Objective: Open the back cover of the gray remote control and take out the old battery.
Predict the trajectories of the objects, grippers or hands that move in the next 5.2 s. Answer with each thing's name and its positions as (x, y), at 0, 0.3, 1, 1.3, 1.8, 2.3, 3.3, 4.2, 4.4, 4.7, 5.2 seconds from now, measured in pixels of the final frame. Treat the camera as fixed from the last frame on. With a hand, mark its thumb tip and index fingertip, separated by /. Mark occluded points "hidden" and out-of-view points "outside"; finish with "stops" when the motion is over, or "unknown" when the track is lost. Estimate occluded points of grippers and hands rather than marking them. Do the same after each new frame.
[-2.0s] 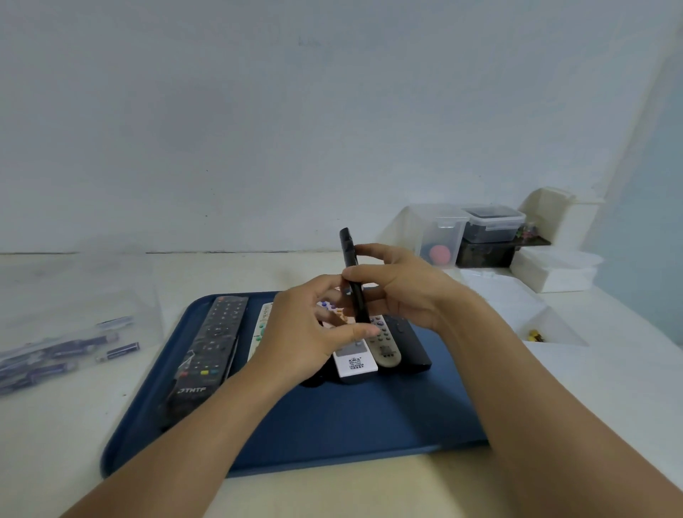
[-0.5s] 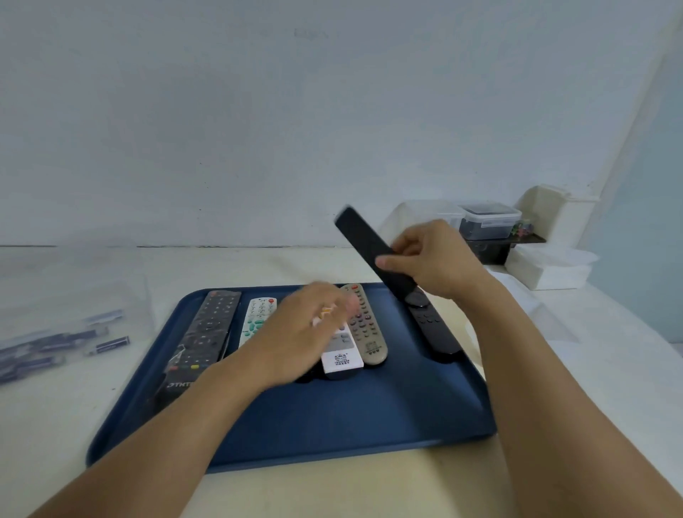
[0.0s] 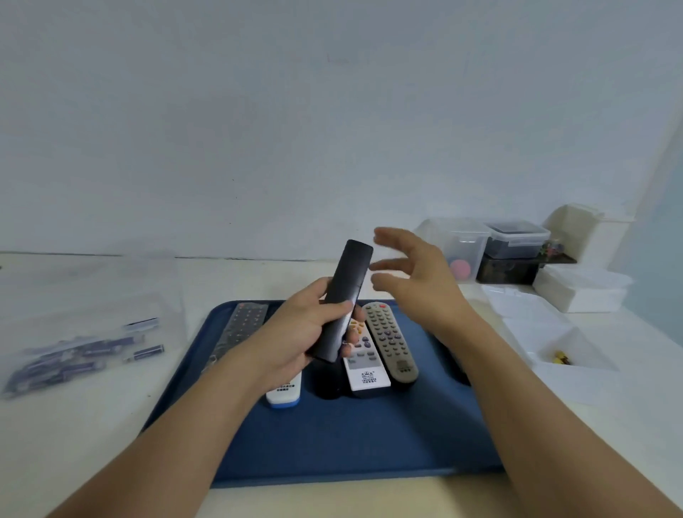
slim black remote control: (341, 300) (350, 312) (325, 304) (332, 305) (340, 304) (341, 307) (308, 251) (344, 309) (344, 303) (343, 301) (349, 297)
slim black remote's battery cover: (355, 257) (369, 269) (370, 274) (369, 340) (361, 341) stops
old blue and gold battery: hidden hidden (328, 264) (337, 266) (349, 262) (353, 272) (327, 284) (358, 273) (359, 274) (349, 275) hidden
old blue battery: hidden hidden (338, 266) (347, 268) (358, 266) (360, 274) (317, 288) (365, 278) (365, 278) hidden hidden
left hand: (349, 302)/(360, 293) (355, 292)/(361, 311) (330, 282)/(338, 296) (337, 285)/(343, 281) (345, 273)/(360, 288) (358, 299)/(366, 285) (303, 256)/(332, 243) (353, 292)/(364, 290) (352, 290)/(363, 286) (355, 290)/(357, 291) (351, 285)/(355, 298)
right hand: (377, 275)/(372, 235) (352, 282)/(358, 272) (369, 266)/(373, 271) (364, 335)/(373, 322) (378, 248)/(379, 238) (361, 263)/(364, 256) (329, 297)/(341, 282) (368, 258)/(367, 260) (368, 257)/(362, 257) (361, 253)/(360, 258) (354, 255)/(355, 267)

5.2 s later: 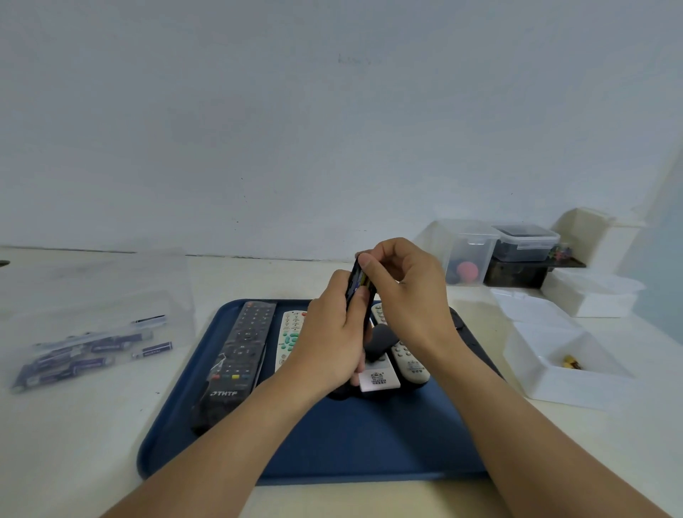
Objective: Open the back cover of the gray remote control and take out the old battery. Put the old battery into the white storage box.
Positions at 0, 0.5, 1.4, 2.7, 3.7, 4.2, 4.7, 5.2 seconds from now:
slim black remote control: (360, 297) (359, 296) (361, 296) (326, 257) (335, 272) (336, 277) (390, 300) (396, 309)
old blue and gold battery: hidden hidden hidden hidden (365, 297) (368, 292) (493, 272) (534, 318)
old blue battery: hidden hidden hidden (341, 289) hidden hidden (488, 271) (518, 316)
left hand: (362, 285)/(366, 299) (361, 278)/(365, 293) (365, 284)/(365, 301) (325, 257)/(338, 253) (332, 275)/(353, 261) (334, 274)/(357, 267) (385, 294)/(406, 290) (388, 304)/(415, 306)
right hand: (365, 256)/(367, 267) (355, 264)/(362, 260) (366, 258)/(369, 261) (339, 280)/(368, 307) (332, 285)/(336, 292) (333, 284)/(346, 294) (471, 260)/(473, 258) (552, 320)/(558, 329)

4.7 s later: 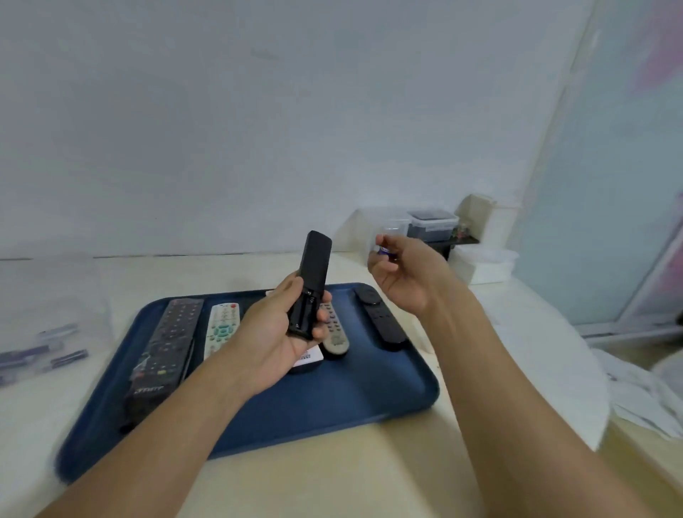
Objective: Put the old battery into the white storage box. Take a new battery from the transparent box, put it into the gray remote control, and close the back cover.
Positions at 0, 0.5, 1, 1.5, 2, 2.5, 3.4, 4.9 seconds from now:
slim black remote control: (309, 284) (315, 291) (28, 237) outside outside outside outside outside
old blue and gold battery: (384, 252) (422, 287) (457, 318) stops
old blue battery: (381, 251) (409, 284) (437, 317) stops
transparent battery box: (48, 342) (48, 342) (48, 342) (48, 342) outside outside outside outside
left hand: (305, 279)/(324, 274) (308, 288)/(331, 287) (84, 254)/(76, 263) outside outside outside outside outside
right hand: (379, 243)/(378, 241) (445, 288)/(451, 295) (133, 297)/(161, 304) (40, 326)/(85, 334) (86, 339)/(58, 320) (72, 345)/(57, 324) (19, 358)/(15, 349) (31, 347)/(47, 345)

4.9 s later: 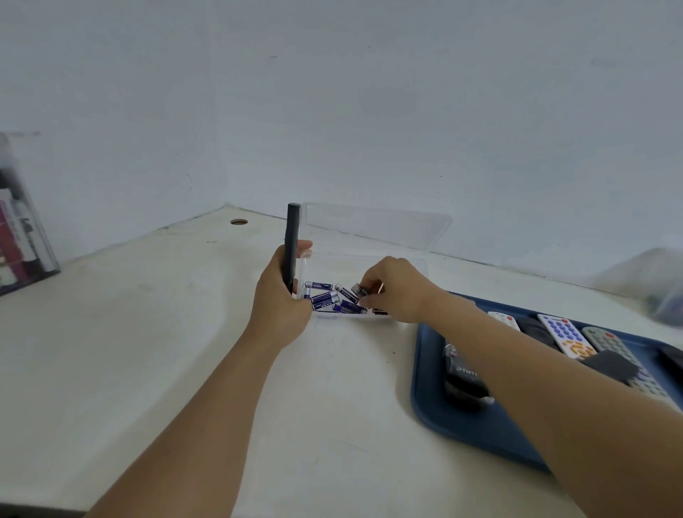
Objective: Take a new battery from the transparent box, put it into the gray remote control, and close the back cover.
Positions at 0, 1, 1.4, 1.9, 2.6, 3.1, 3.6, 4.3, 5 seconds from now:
slim black remote control: (290, 250) (285, 248) (484, 234) (520, 266) (548, 285) (566, 292) (560, 296) (525, 288) (522, 273)
new purple battery: hidden (408, 258) (525, 279) (619, 291) (593, 309) (593, 307) (571, 327) (548, 315) (528, 303)
new purple battery: hidden (394, 256) (511, 274) (549, 279) (573, 307) (588, 316) hidden hidden (543, 283)
left hand: (297, 306)/(312, 247) (303, 266)/(296, 252) (521, 264)/(507, 257) (552, 270)/(551, 270) (558, 272)/(587, 293) (576, 275)/(603, 300) (569, 281)/(602, 300) (532, 273)/(556, 292) (518, 256)/(556, 275)
right hand: (365, 298)/(370, 300) (406, 272)/(400, 275) (518, 295)/(510, 300) (615, 304)/(599, 282) (602, 304)/(596, 300) (610, 297)/(615, 297) (573, 310)/(582, 305) (542, 311)/(534, 308) (537, 320)/(534, 315)

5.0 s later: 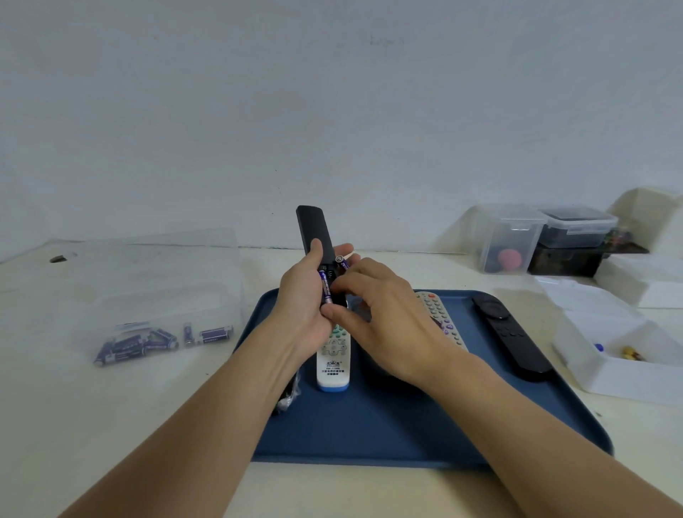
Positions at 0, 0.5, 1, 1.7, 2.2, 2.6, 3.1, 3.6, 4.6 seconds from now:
slim black remote control: (322, 257) (334, 258) (339, 257) (318, 252) (326, 245) (346, 246) (350, 263) (343, 255) (338, 251)
slim black remote's battery cover: (412, 332) (412, 332) (412, 332) (412, 332) (412, 332) (412, 332) (416, 330) (397, 264) (358, 287)
new purple battery: (326, 287) (340, 285) (344, 289) (340, 277) (351, 284) (363, 290) (356, 300) (351, 293) hidden
new purple battery: (343, 263) (361, 264) (366, 268) (373, 269) (359, 275) (373, 285) (365, 299) (360, 291) hidden
left hand: (315, 241)/(353, 253) (329, 244)/(366, 251) (332, 243)/(370, 251) (316, 238)/(346, 234) (343, 243)/(365, 232) (364, 246)/(389, 236) (375, 282)/(379, 271) (329, 242)/(373, 262) (330, 246)/(371, 256)
right hand: (326, 304)/(330, 299) (382, 256)/(376, 239) (383, 259)/(383, 250) (369, 270)/(370, 270) (363, 287)/(365, 279) (366, 298)/(378, 303) (436, 331)/(400, 315) (409, 281)/(400, 256) (350, 304)/(352, 270)

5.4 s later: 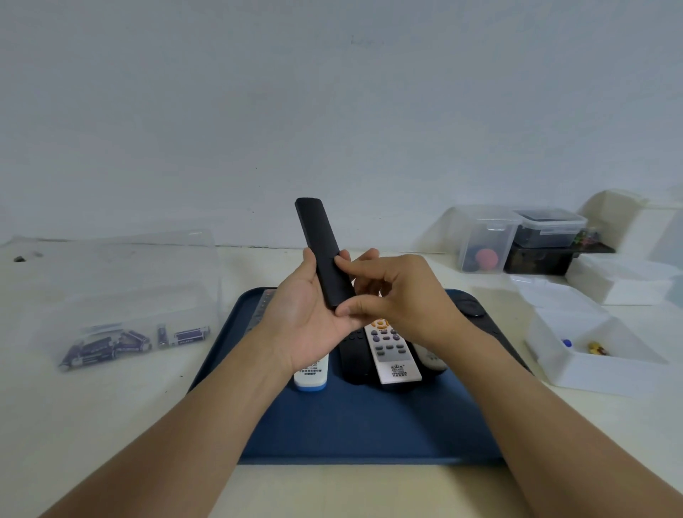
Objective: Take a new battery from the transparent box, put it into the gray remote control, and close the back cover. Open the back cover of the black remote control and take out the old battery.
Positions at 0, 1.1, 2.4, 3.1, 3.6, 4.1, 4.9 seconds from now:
slim black remote control: (326, 253) (464, 326) (457, 342) stops
slim black remote's battery cover: (338, 289) (473, 354) (461, 359) stops
gray remote control with black back: (429, 357) (429, 357) (361, 242) (363, 297) (355, 299) (339, 292) (343, 295)
gray remote's labeled battery cover: hidden hidden hidden (378, 261) (370, 267) (364, 272) (370, 337)
left hand: (314, 246)/(351, 256) (405, 347)/(405, 310) (325, 240)/(369, 272) (364, 272)/(385, 260) (349, 280)/(378, 266) (346, 272)/(357, 265) (351, 287)/(366, 261)
right hand: (340, 307)/(336, 263) (441, 318)/(459, 311) (374, 267)/(375, 251) (368, 277)/(374, 228) (359, 286)/(371, 233) (373, 261)/(355, 258) (395, 252)/(396, 241)

